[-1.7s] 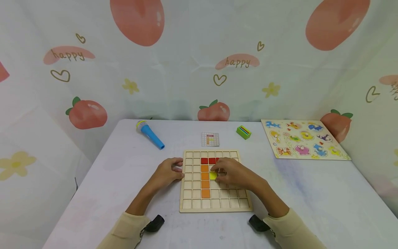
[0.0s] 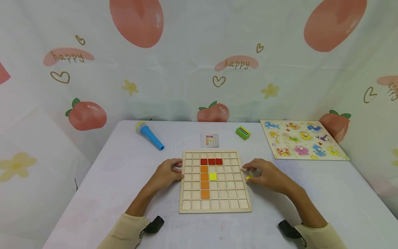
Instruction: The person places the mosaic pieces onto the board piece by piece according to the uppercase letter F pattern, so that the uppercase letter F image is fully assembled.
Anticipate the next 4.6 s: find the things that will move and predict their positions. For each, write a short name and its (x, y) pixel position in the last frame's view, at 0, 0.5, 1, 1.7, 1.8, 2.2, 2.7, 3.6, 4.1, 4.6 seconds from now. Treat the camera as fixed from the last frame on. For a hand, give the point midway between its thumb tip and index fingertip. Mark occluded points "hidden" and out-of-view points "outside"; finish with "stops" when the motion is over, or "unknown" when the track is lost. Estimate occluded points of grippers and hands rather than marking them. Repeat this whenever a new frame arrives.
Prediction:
yellow square mosaic tile: (249, 178) (250, 179) (251, 179) (252, 178) (252, 178) (250, 176) (244, 173) (227, 175) (222, 176) (221, 176)
right hand: (243, 176) (246, 178) (247, 179) (249, 180) (249, 180) (248, 178) (242, 175) (224, 176) (220, 178) (220, 178)

